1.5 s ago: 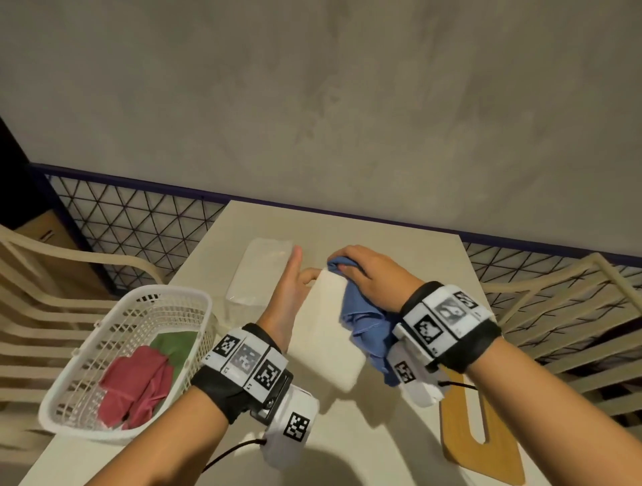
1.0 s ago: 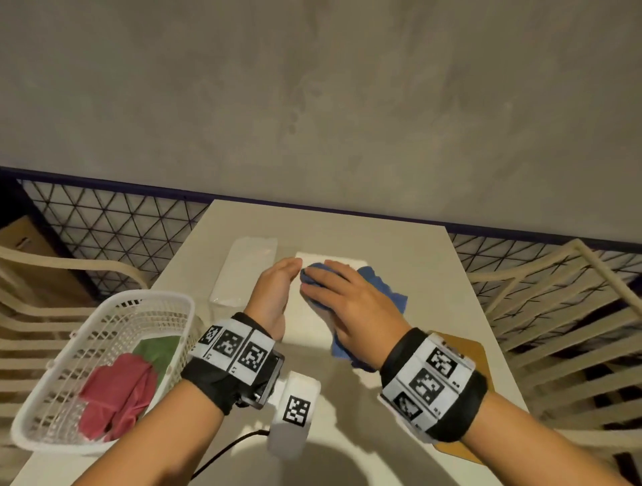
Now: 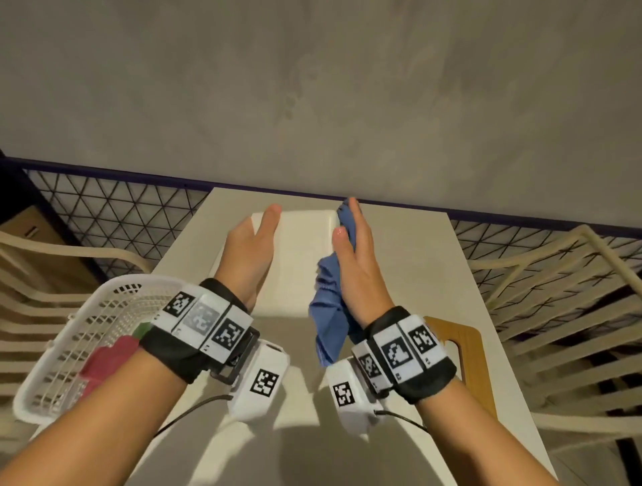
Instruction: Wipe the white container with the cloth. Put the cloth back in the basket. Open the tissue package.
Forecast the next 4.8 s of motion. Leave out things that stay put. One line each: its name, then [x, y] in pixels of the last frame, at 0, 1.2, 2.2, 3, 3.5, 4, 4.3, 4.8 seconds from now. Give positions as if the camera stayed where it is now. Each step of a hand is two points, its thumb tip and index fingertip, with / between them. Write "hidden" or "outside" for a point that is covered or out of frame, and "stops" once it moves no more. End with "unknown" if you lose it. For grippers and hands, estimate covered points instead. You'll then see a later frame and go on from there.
white rectangular container: [298, 263] [331, 268] [327, 287] stops
blue cloth: [331, 296] [386, 334] [293, 323] [104, 374] [125, 371] stops
stack of white tissues: [240, 259] [240, 259] [240, 259] [240, 259] [237, 266] [238, 332] [273, 362] [289, 365]
clear plastic tissue wrapper: [238, 262] [238, 262] [238, 262] [238, 262] [236, 270] [240, 337] [276, 368] [295, 371]
left hand: [272, 200]/[283, 224] [352, 292]/[347, 283] [297, 302]/[284, 269] [117, 354]/[113, 322] [122, 335]/[128, 317] [211, 395]/[223, 355] [272, 463]/[295, 392] [309, 447]/[347, 362]
right hand: [335, 229]/[349, 197] [382, 277]/[377, 301] [320, 248]/[290, 261] [222, 287]/[226, 258] [235, 299]/[218, 288] [262, 376]/[246, 369] [319, 435]/[300, 417] [353, 413]/[352, 428]

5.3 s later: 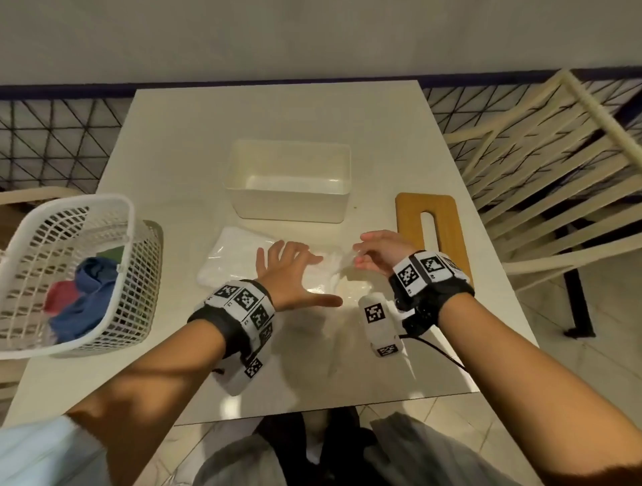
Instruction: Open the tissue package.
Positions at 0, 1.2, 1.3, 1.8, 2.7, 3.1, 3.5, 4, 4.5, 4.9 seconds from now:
stack of white tissues: [263, 263] [270, 266] [271, 265] [279, 256] [286, 257] [284, 256] [275, 271] [269, 283] [263, 281] [271, 276]
clear plastic tissue wrapper: [273, 265] [279, 270] [281, 268] [281, 257] [287, 258] [287, 257] [275, 271] [271, 283] [265, 282] [271, 277]
left hand: [342, 305]/[321, 255] [296, 319]/[335, 246] [304, 311]/[330, 235] [311, 280]/[303, 199] [339, 270]/[307, 198] [341, 286]/[320, 211] [325, 320]/[321, 235] [311, 338]/[321, 257] [312, 332]/[319, 255] [325, 318]/[325, 241]
right hand: [355, 250]/[360, 239] [340, 304]/[333, 320] [342, 300]/[334, 314] [322, 290]/[331, 269] [340, 293]/[321, 274] [362, 260]/[360, 247] [364, 248]/[342, 269] [344, 260]/[342, 269] [337, 285]/[328, 294] [342, 272]/[338, 282]

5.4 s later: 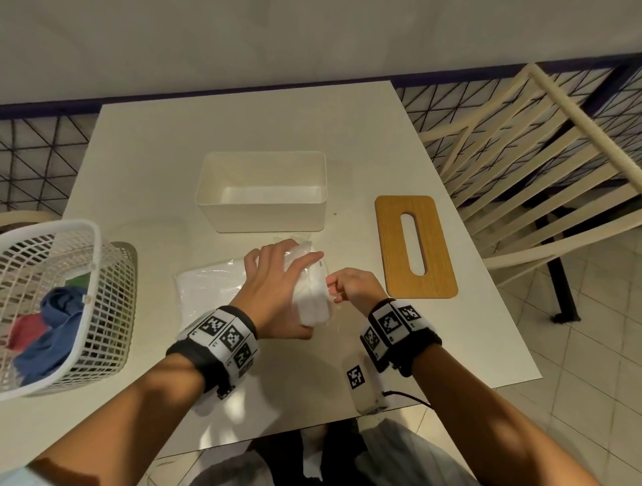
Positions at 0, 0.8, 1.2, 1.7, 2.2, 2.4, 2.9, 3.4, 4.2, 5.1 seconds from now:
stack of white tissues: [255, 293] [265, 296] [260, 290] [257, 287] [259, 286] [260, 287] [267, 295] [266, 279] [272, 274] [367, 197]
clear plastic tissue wrapper: [256, 293] [266, 297] [261, 290] [260, 287] [262, 286] [263, 287] [267, 292] [263, 278] [244, 278] [263, 275]
left hand: [310, 331]/[315, 250] [326, 331]/[327, 253] [323, 321]/[322, 245] [316, 318]/[314, 239] [325, 319]/[319, 237] [322, 327]/[325, 245] [240, 284]/[190, 254] [204, 264]/[201, 270] [175, 269]/[188, 285] [202, 282]/[200, 283]
right hand: [336, 278]/[323, 285] [341, 270]/[337, 276] [339, 260]/[324, 262] [331, 261]/[319, 259] [317, 245]/[319, 260] [319, 249]/[319, 262] [321, 248]/[318, 260] [308, 266]/[319, 265] [305, 252]/[323, 249] [387, 165]/[396, 161]

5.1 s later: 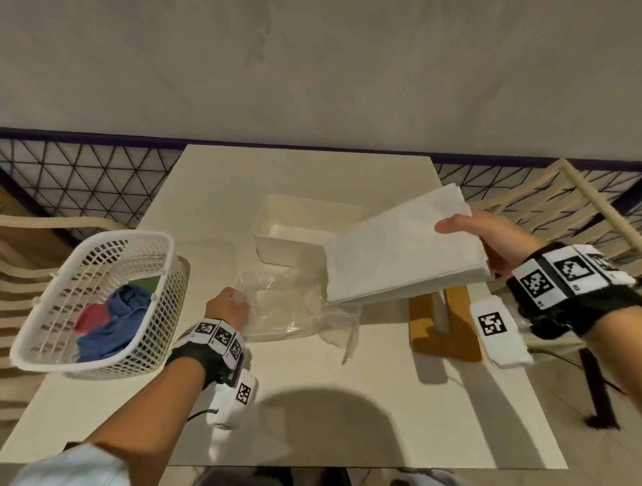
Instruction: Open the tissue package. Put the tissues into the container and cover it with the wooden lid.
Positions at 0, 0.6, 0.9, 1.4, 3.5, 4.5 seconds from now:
stack of white tissues: [406, 251] [289, 132] [304, 161] [328, 177] [306, 226] [316, 225]
clear plastic tissue wrapper: [295, 307] [310, 324] stops
slotted wooden lid: [443, 319] [443, 319] [443, 319] [443, 319] [443, 319] [438, 292]
left hand: [243, 303]/[240, 303] [226, 227]/[257, 240] [207, 168]/[259, 176] [278, 146]/[294, 160] [273, 232]/[266, 239] [278, 250]/[261, 225]
right hand: [429, 226]/[435, 224] [366, 95]/[346, 105] [382, 112]/[354, 128] [377, 165]/[367, 179] [323, 230]/[360, 213] [404, 281]/[418, 280]

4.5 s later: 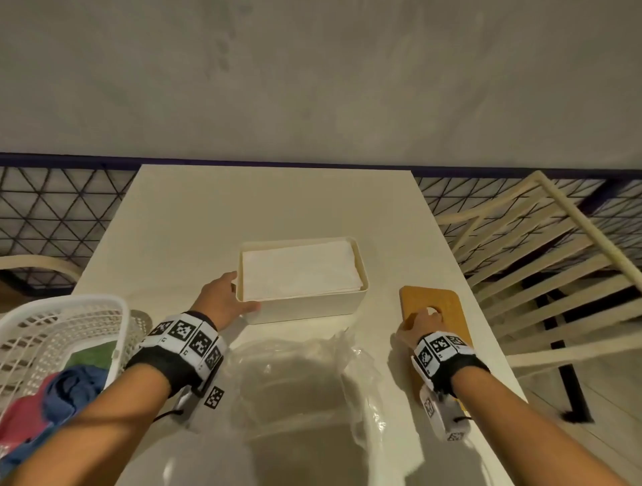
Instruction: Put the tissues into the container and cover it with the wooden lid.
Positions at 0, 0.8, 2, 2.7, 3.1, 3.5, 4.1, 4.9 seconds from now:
slotted wooden lid: [437, 331] [320, 258] [302, 271] [301, 273] [302, 273] [301, 274] [294, 273] [295, 272]
left hand: [261, 303]/[238, 271] [256, 305]/[240, 272] [295, 291]/[254, 247] [246, 244]/[236, 247] [245, 245]/[241, 253] [291, 261]/[277, 273] [307, 278]/[300, 275] [312, 272]/[297, 282]
right hand: [402, 323]/[416, 319] [323, 286]/[303, 259] [342, 255]/[342, 237] [350, 234]/[349, 241] [349, 234]/[345, 240] [343, 283]/[350, 259] stops

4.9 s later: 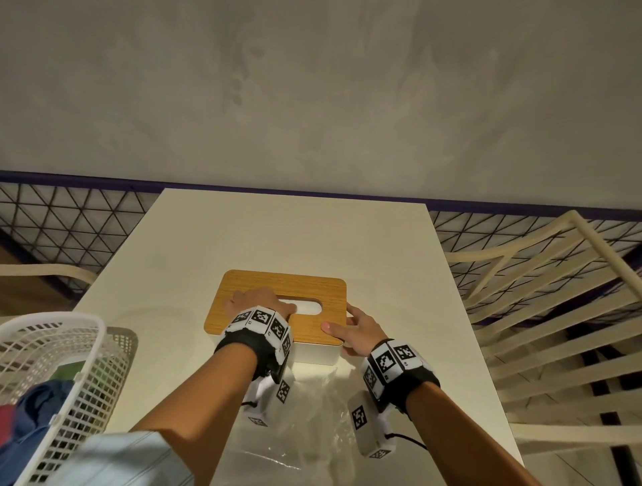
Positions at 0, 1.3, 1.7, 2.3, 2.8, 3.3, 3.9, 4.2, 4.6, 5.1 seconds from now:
left hand: [293, 307]/[274, 317] [314, 312]/[306, 307] [302, 320]/[297, 319] [301, 312]/[293, 318] [302, 299]/[286, 303] [292, 285]/[279, 287] [272, 295]/[273, 294] [273, 309]/[290, 284] [279, 326]/[288, 291] [278, 309]/[272, 295]
right hand: [321, 323]/[340, 301] [320, 323]/[336, 303] [320, 322]/[338, 303] [318, 323]/[339, 304] [320, 323]/[336, 303] [319, 309]/[331, 278] [292, 309]/[293, 309] [295, 326]/[293, 324] [285, 311]/[287, 304] [286, 301]/[281, 286]

